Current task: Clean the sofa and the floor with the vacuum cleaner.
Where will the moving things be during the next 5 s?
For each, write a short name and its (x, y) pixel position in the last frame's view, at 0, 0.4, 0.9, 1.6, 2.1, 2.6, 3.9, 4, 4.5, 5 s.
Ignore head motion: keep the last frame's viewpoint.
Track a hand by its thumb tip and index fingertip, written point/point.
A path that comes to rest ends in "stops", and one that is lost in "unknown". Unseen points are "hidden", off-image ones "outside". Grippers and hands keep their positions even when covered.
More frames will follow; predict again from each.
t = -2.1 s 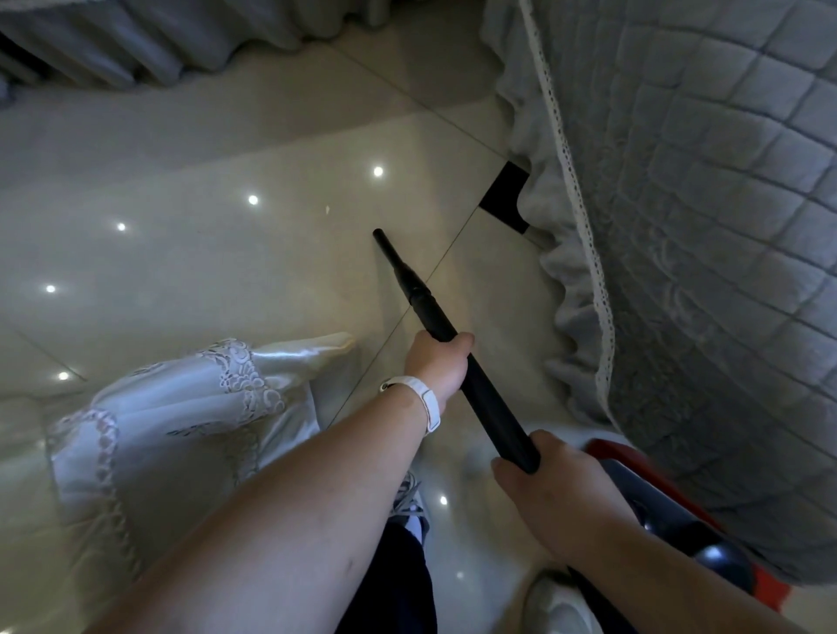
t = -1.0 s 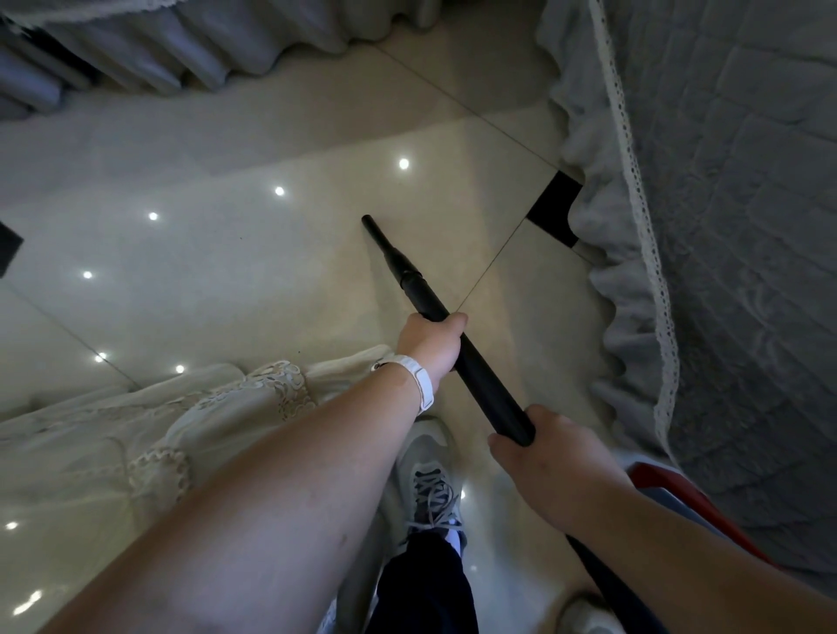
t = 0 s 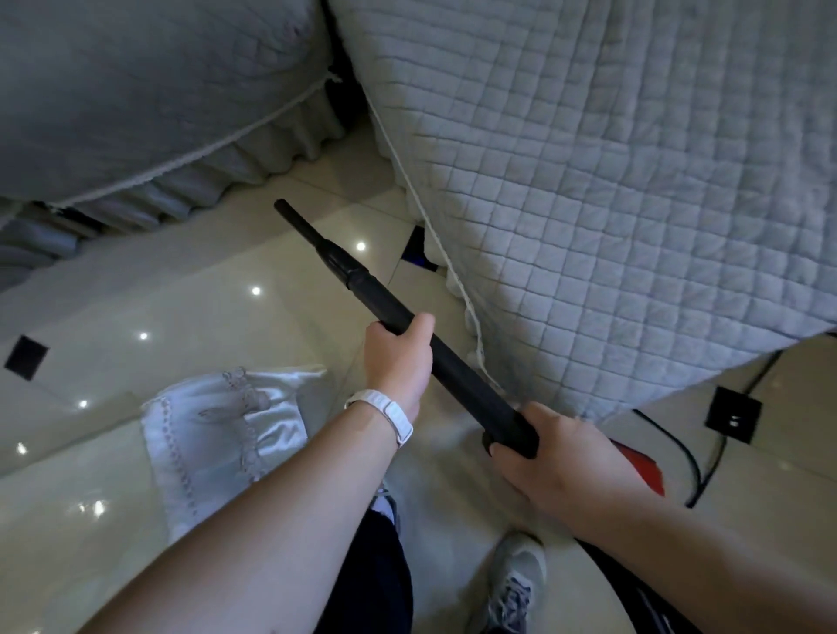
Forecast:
black vacuum wand with hose: (452, 373) (639, 429) outside outside outside outside outside outside outside outside
narrow black nozzle tip: (298, 222) (489, 154) outside outside outside outside outside outside outside (832, 566)
tapered black nozzle adapter: (337, 259) (524, 231) outside outside outside outside outside outside outside (830, 587)
left hand: (423, 315)/(415, 325) (607, 341)/(581, 343) outside outside outside outside outside outside outside (836, 619)/(803, 602)
right hand: (492, 441)/(504, 432) (693, 553)/(691, 512) outside outside outside outside outside outside outside outside

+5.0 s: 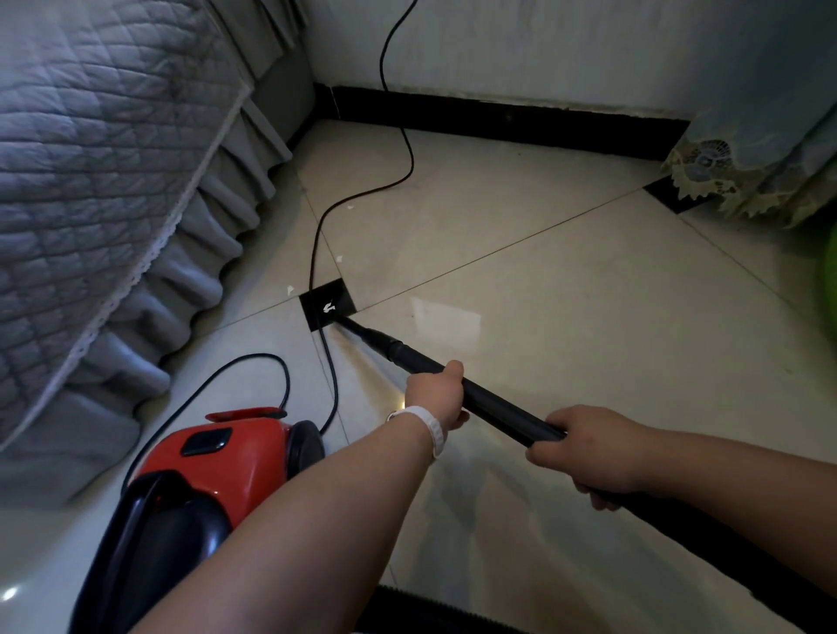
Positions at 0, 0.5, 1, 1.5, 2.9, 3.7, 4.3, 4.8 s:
black vacuum wand with hose: (487, 405) (463, 397) (454, 388) (404, 356) (431, 344) (421, 318) (424, 288) (416, 279)
narrow black nozzle tip: (352, 325) (343, 318) (343, 316) (295, 295) (340, 270) (348, 243) (356, 217) (353, 208)
tapered black nozzle adapter: (382, 344) (374, 339) (374, 335) (326, 311) (364, 289) (368, 262) (374, 236) (371, 228)
left hand: (455, 368)/(447, 383) (443, 362)/(440, 380) (437, 354)/(432, 372) (387, 326)/(388, 345) (423, 317)/(416, 329) (419, 289)/(417, 302) (420, 262)/(414, 274) (415, 254)/(407, 265)
right hand: (532, 450)/(548, 458) (506, 444)/(523, 453) (497, 434)/(513, 443) (443, 392)/(460, 398) (460, 386)/(473, 396) (435, 350)/(450, 361) (432, 315)/(443, 326) (424, 306)/(434, 317)

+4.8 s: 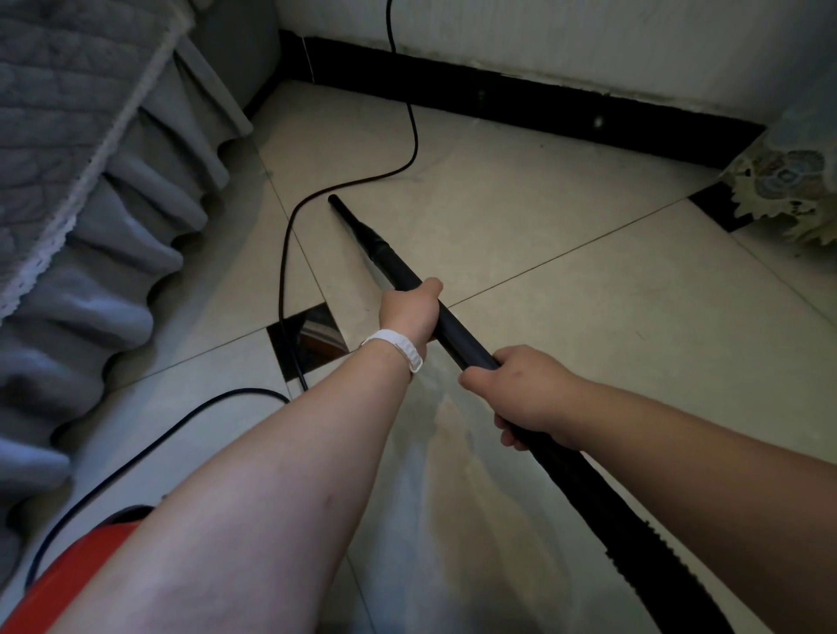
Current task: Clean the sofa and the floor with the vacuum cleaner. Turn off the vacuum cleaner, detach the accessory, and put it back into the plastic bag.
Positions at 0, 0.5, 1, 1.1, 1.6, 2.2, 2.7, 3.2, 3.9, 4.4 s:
black vacuum wand with hose: (454, 336) (461, 336) (519, 341) (528, 355) (530, 455) (532, 478) (545, 423) (637, 476) stops
narrow black nozzle tip: (344, 212) (328, 169) (325, 114) (327, 117) (423, 244) (465, 268) (511, 251) (535, 253) stops
tapered black nozzle adapter: (370, 242) (361, 209) (381, 176) (390, 189) (459, 299) (486, 315) (530, 303) (553, 308) stops
left hand: (435, 285)/(420, 294) (442, 276)/(426, 280) (523, 276)/(487, 279) (543, 294)/(504, 295) (560, 398)/(525, 396) (558, 413)/(522, 405) (559, 455)/(524, 428) outside/(323, 549) outside outside
right hand: (466, 375)/(477, 389) (483, 389)/(496, 403) (610, 443)/(620, 446) (630, 469)/(645, 470) (617, 556)/(621, 554) (577, 531)/(589, 513) (571, 493)/(567, 463) (489, 571)/(444, 486) outside/(92, 633) outside/(105, 590)

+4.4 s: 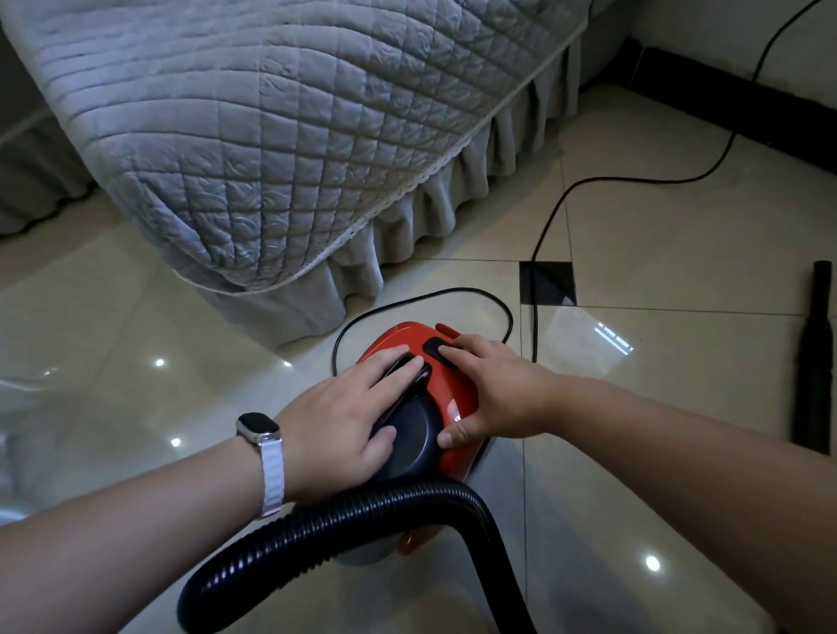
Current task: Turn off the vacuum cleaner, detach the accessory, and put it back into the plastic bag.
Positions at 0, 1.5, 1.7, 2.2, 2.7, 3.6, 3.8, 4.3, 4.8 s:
black vacuum wand with hose: (811, 418) (811, 418) (811, 418) (811, 418) outside outside (809, 485) (595, 527) (577, 582)
narrow black nozzle tip: (820, 289) (820, 289) (820, 289) (820, 289) outside outside outside (812, 253) (766, 292)
tapered black nozzle adapter: (815, 344) (815, 344) (815, 344) (815, 344) outside outside outside (716, 333) (670, 369)
red and black canister vacuum cleaner: (408, 412) (408, 412) (408, 412) (408, 412) (408, 412) (408, 412) (360, 409) (319, 369) (319, 369)
left hand: (392, 430)/(415, 361) (681, 489)/(658, 417) (770, 518)/(765, 460) outside/(836, 527) outside/(816, 594) (783, 580)/(780, 536) (702, 584)/(704, 536) (564, 564)/(567, 530) (621, 532)/(612, 507)
right hand: (438, 442)/(439, 341) (733, 461)/(716, 399) outside/(820, 446) outside outside outside outside (649, 404)/(643, 420) (714, 378)/(694, 394)

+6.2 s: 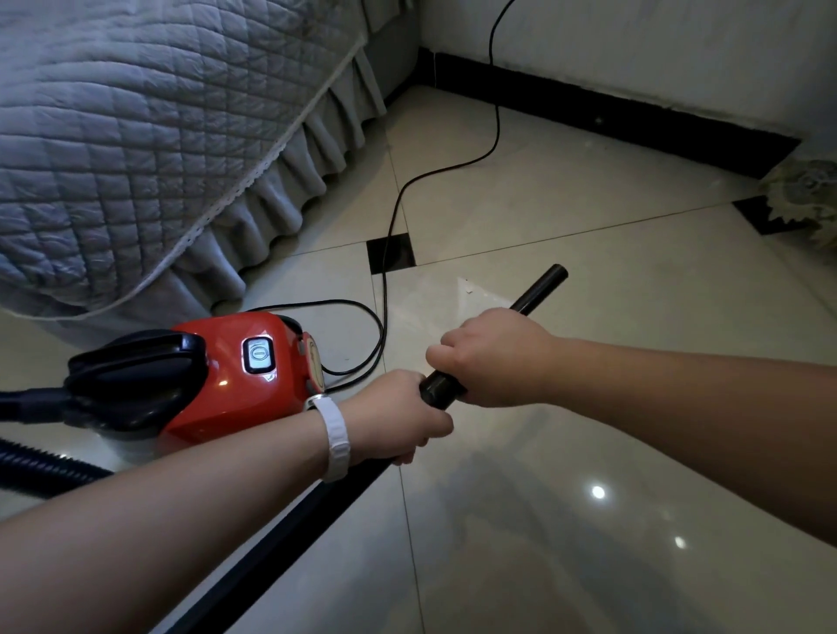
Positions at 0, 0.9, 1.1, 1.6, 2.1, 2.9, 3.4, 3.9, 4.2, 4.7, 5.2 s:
black vacuum wand with hose: (327, 501) (362, 477) (394, 450) (450, 399) (518, 412) hidden hidden hidden hidden hidden hidden
narrow black nozzle tip: (538, 290) (629, 287) (645, 305) (682, 336) (705, 348) (599, 315) (461, 287) (434, 260) (454, 245) (457, 232) outside
tapered black nozzle adapter: (451, 380) (532, 333) (542, 345) (579, 350) (599, 357) (496, 331) (372, 282) (351, 265) (321, 264) (312, 219) hidden
left hand: (441, 423)/(433, 418) (462, 394)/(451, 390) (474, 358)/(462, 348) (523, 310)/(507, 308) (540, 337)/(528, 314) (509, 326)/(496, 334) (354, 294)/(352, 280) (340, 251)/(308, 245) (317, 277)/(299, 275) (337, 216)/(308, 219) unknown
right hand: (451, 379)/(456, 364) (536, 338)/(542, 327) (550, 348)/(554, 338) (586, 352)/(591, 341) (605, 359)/(610, 349) (495, 340)/(501, 328) (405, 293)/(420, 290) (364, 259)/(384, 255) (416, 243)/(436, 240) (420, 223)/(450, 221) unknown

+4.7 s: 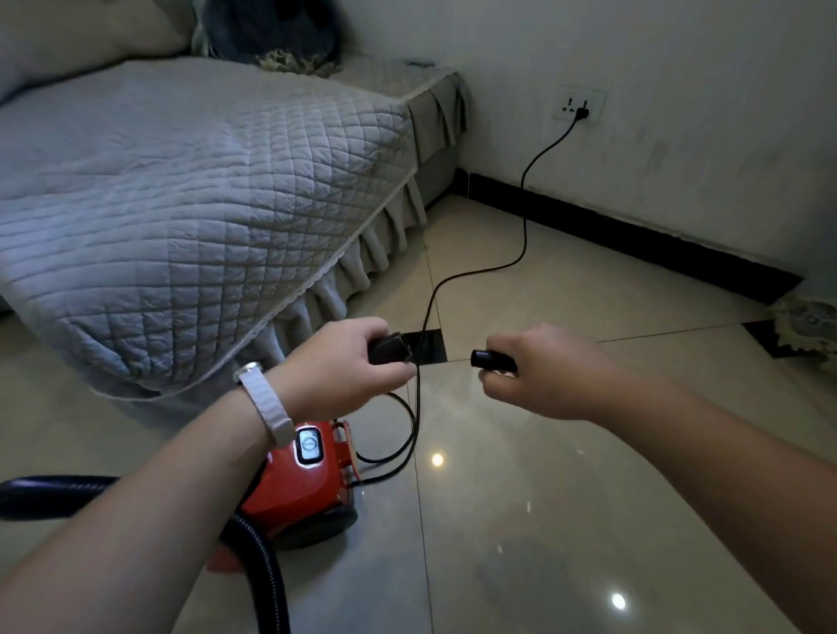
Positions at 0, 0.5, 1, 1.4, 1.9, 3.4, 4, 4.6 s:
narrow black nozzle tip: (502, 363) outside hidden hidden hidden hidden hidden hidden
tapered black nozzle adapter: (385, 350) outside hidden hidden hidden hidden hidden hidden
left hand: (417, 366)/(393, 366) outside unknown
right hand: (481, 373)/(508, 378) outside unknown

